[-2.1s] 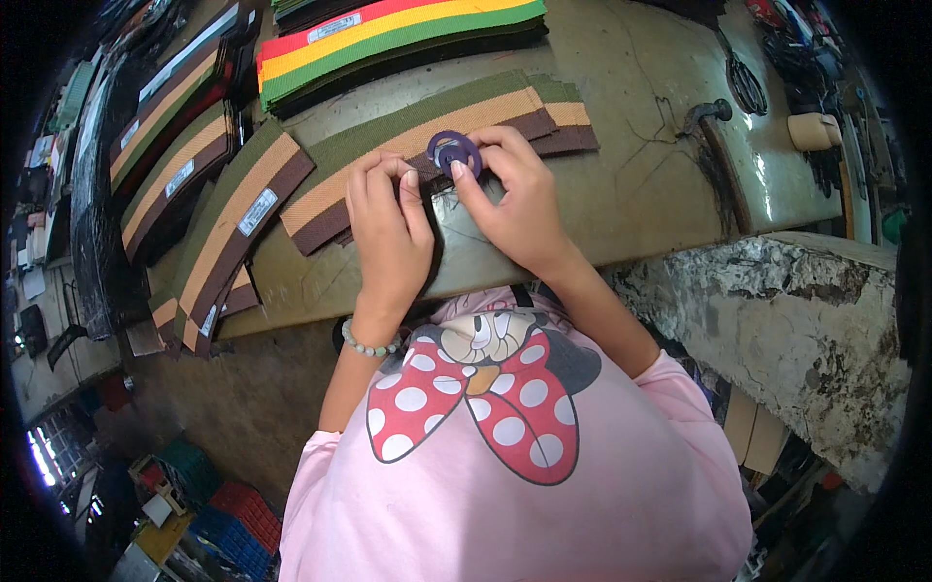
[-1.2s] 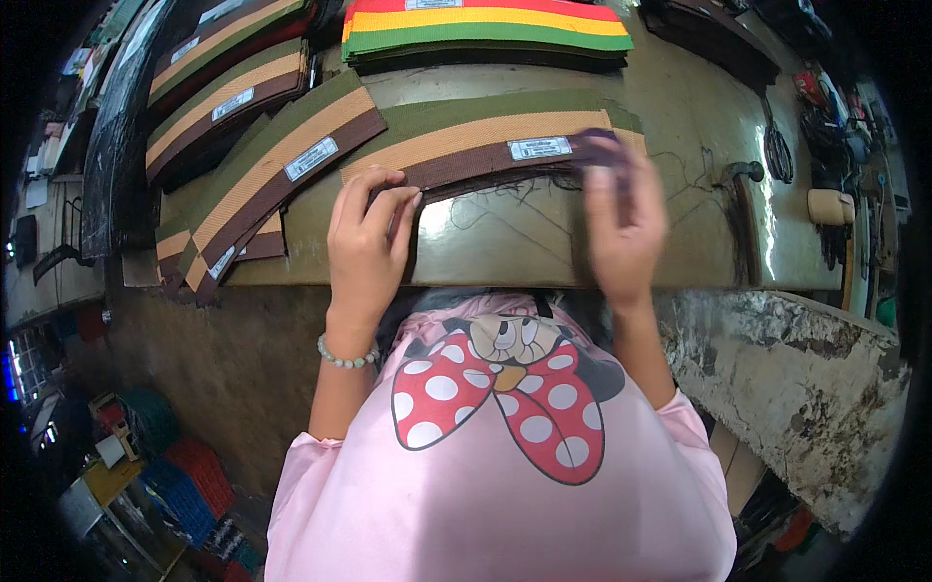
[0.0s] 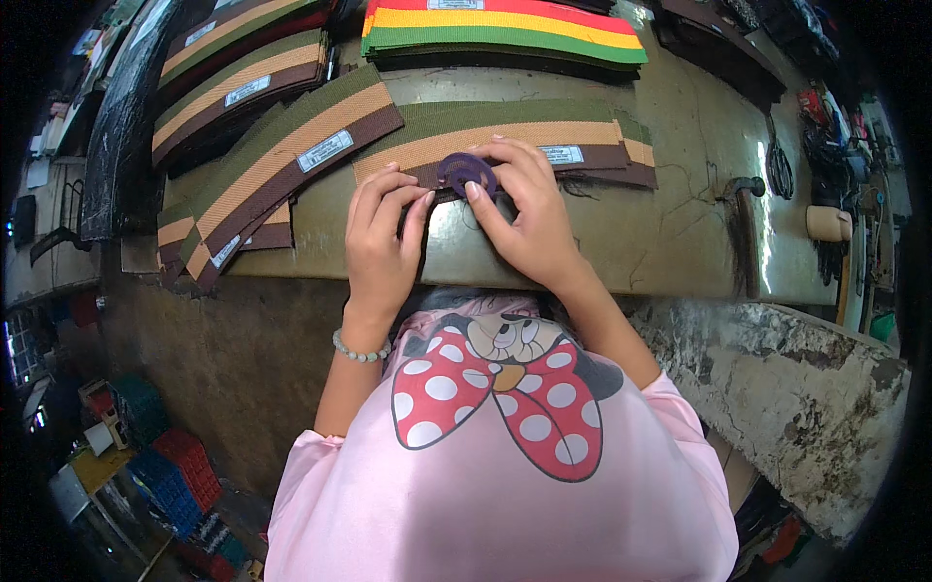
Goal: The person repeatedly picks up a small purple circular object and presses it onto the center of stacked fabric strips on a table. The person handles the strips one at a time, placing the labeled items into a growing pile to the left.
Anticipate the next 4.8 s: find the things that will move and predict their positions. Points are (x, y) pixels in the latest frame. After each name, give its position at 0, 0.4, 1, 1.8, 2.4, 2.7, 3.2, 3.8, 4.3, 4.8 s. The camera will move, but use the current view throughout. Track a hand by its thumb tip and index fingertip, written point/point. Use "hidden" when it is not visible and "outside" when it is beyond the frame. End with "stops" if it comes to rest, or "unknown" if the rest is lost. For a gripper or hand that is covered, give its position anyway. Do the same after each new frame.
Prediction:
purple spiral incense coil: (467, 175) (456, 184) (744, 214) (566, 114) (553, 117) (548, 118) (557, 117) (518, 113) (489, 111) (492, 119)
green, tan and brown fabric strip: (488, 140) (487, 140) (566, 145) (531, 149) (518, 152) (518, 152) (491, 158) (491, 158) (480, 160) (481, 162)
left hand: (424, 200)/(420, 191) (423, 201)/(417, 196) (428, 144)/(442, 118) (531, 137)/(514, 131) (506, 117)/(494, 114) (515, 116)/(498, 111) (418, 77)/(421, 78) (453, 131)/(440, 132) (457, 124)/(443, 126) (452, 133)/(444, 133)
right hand: (471, 190)/(477, 175) (466, 198)/(474, 183) (737, 221)/(727, 217) (570, 125)/(572, 117) (549, 128)/(554, 129) (544, 130)/(553, 132) (553, 126)/(560, 127) (515, 121)/(523, 123) (491, 125)/(502, 124) (491, 131)/(501, 127)

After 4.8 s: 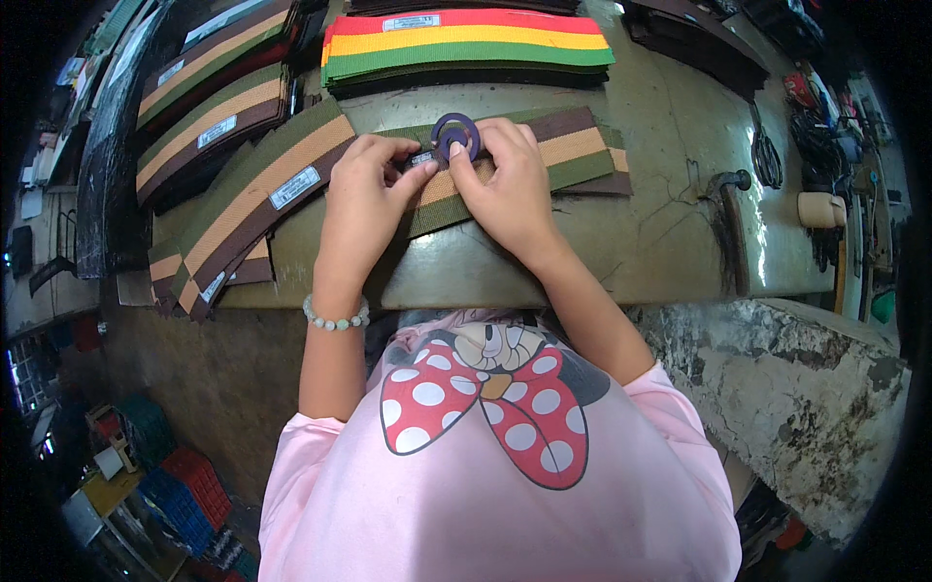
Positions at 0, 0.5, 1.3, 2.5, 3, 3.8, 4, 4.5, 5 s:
left hand: (417, 156)/(410, 156) (404, 141)/(397, 142) (405, 140)/(394, 140) (411, 137)/(401, 137) (381, 119)/(379, 124) (398, 131)/(387, 135) (390, 125)/(383, 126) (402, 175)/(392, 151) (378, 150)/(374, 152)

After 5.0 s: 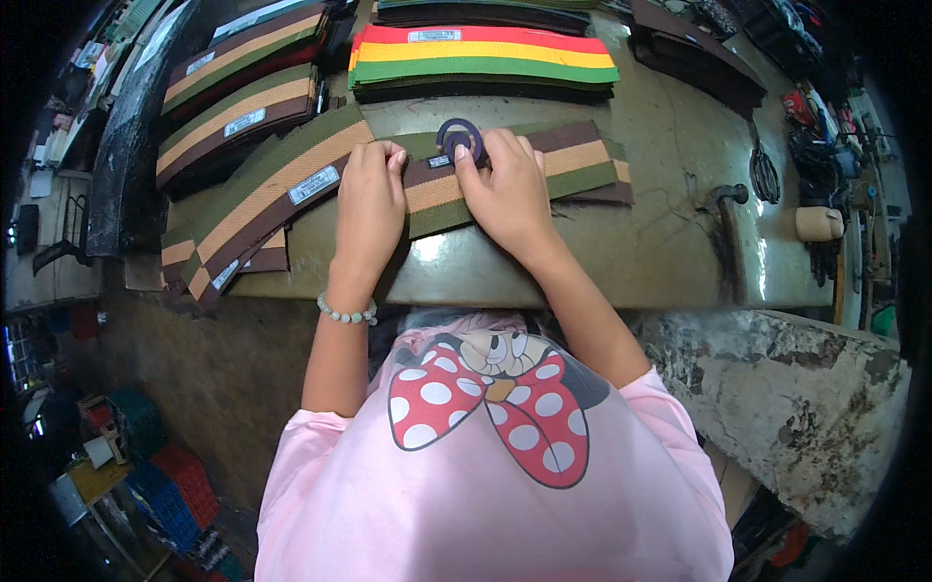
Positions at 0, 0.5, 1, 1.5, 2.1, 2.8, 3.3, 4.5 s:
purple spiral incense coil: (459, 141) (442, 152) (735, 172) (722, 162) (475, 201) (586, 158) (596, 217) (728, 228)
green, tan and brown fabric strip: (451, 188) (437, 192) (490, 175) (485, 172) (480, 169) (487, 167) (482, 159) (274, 189)
left hand: (397, 153)/(393, 155) (352, 198)/(360, 185) (437, 187)/(416, 157) (423, 213)/(422, 194) (432, 215)/(416, 200) (469, 243)/(458, 237) (455, 169)/(463, 153) (398, 201)/(365, 135)
right hand: (458, 153)/(472, 152) (443, 165)/(456, 151) (725, 174)/(720, 178) (704, 173)/(707, 176) (478, 220)/(483, 207) (584, 166)/(570, 149) (593, 225)/(575, 214) (725, 226)/(717, 224)

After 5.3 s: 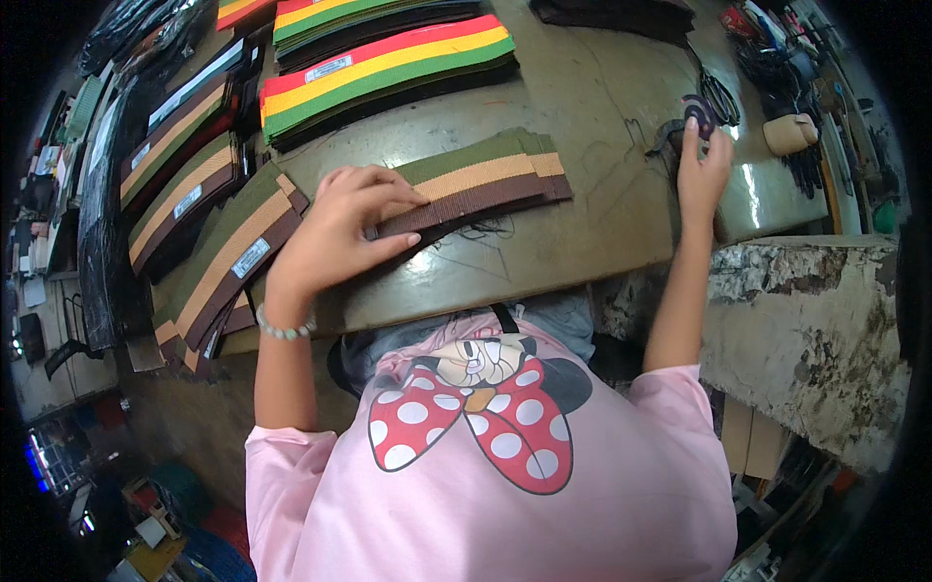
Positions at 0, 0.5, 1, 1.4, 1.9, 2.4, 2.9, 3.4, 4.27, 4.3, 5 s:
purple spiral incense coil: (698, 116) (519, 165) (492, 218) (479, 211) (481, 213) (491, 204) (471, 222) (443, 203) (358, 238) (356, 238) (682, 141)
green, tan and brown fabric strip: (434, 186) (412, 193) (416, 198) (414, 198) (409, 202) (409, 200) (412, 201) (399, 206) (395, 203) (395, 202) (409, 191)
left hand: (412, 243)/(420, 193) (474, 228)/(477, 214) (460, 248)/(458, 238) (440, 262)/(437, 252) (447, 273)/(447, 262) (442, 241)/(442, 221) (433, 249)/(430, 237) (355, 271)/(332, 251) (333, 274)/(327, 271) (332, 273)/(327, 271) (363, 238)/(360, 224)
right hand: (685, 126)/(693, 131) (516, 179)/(508, 170) (502, 228)/(501, 209) (488, 234)/(493, 214) (484, 231)/(489, 216) (493, 217)/(496, 206) (482, 236)/(486, 220) (446, 221)/(447, 205) (365, 261)/(371, 246) (364, 260)/(369, 245) (669, 144)/(671, 144)

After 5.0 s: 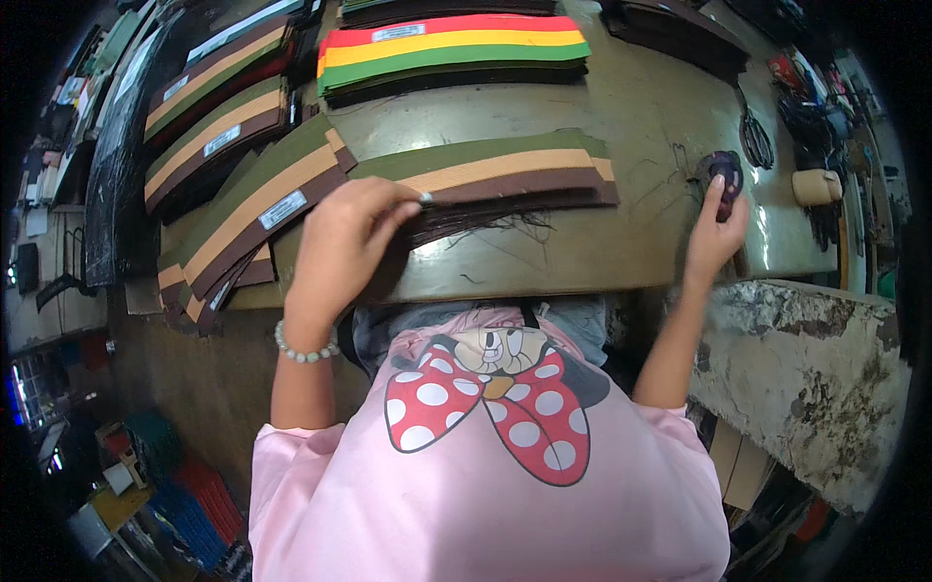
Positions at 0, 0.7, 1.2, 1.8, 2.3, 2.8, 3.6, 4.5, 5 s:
purple spiral incense coil: (722, 175) (535, 157) (533, 170) (518, 178) (513, 177) (537, 179) (517, 178) (404, 166) (402, 159)
green, tan and brown fabric strip: (466, 170) (488, 214) (486, 215) (481, 216) (480, 216) (484, 216) (478, 215) (454, 212) (457, 210)
left hand: (411, 208)/(409, 194) (479, 183)/(472, 163) (480, 174)/(472, 169) (475, 173)/(469, 170) (477, 174)/(470, 170) (474, 171)/(466, 167) (482, 176)/(473, 172) (351, 185)/(343, 187) (368, 183)/(357, 187)
right hand: (711, 175)/(711, 175) (533, 163)/(528, 161) (524, 178)/(524, 172) (515, 190)/(522, 183) (510, 188)/(518, 182) (534, 188)/(539, 186) (516, 188)/(526, 186) (404, 179)/(421, 177) (396, 170)/(411, 169)

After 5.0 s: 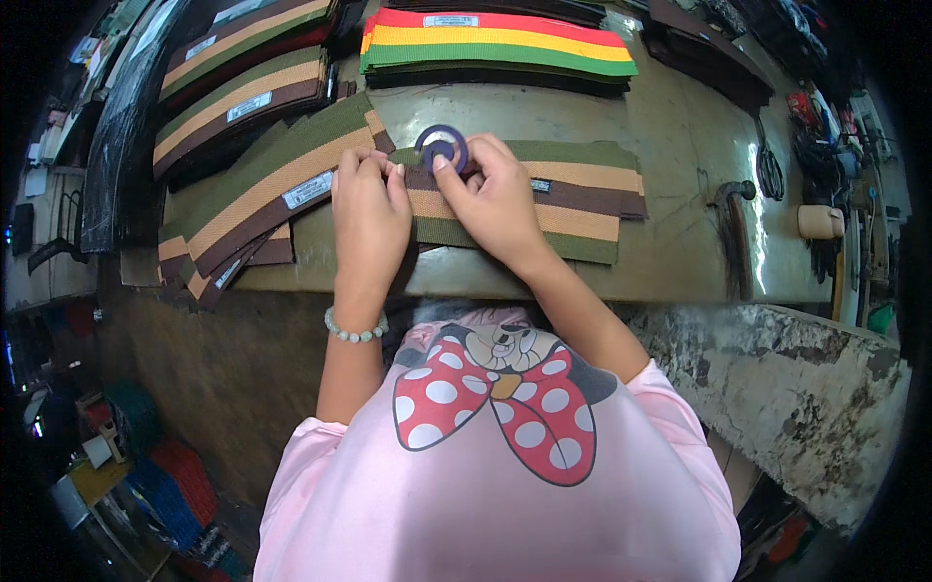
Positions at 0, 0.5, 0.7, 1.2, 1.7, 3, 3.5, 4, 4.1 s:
purple spiral incense coil: (441, 150) (428, 163) (426, 164) (419, 170) (471, 131) (657, 226) (703, 193) (461, 219) (465, 221)
green, tan and brown fabric strip: (488, 208) (486, 209) (488, 208) (488, 207) (480, 208) (259, 174) stops
left hand: (400, 171)/(387, 173) (386, 171)/(379, 174) (383, 171)/(377, 174) (376, 167)/(373, 169) (404, 170)/(397, 164) (465, 240)/(461, 196) (427, 222)/(425, 207) (425, 220)/(420, 209) (422, 215)/(416, 202)
right hand: (434, 161)/(449, 162) (429, 175)/(438, 163) (429, 179)/(438, 167) (421, 183)/(437, 173) (460, 140)/(464, 153) (648, 237)/(643, 232) (675, 194)/(677, 199) (462, 232)/(473, 215) (464, 229)/(475, 212)

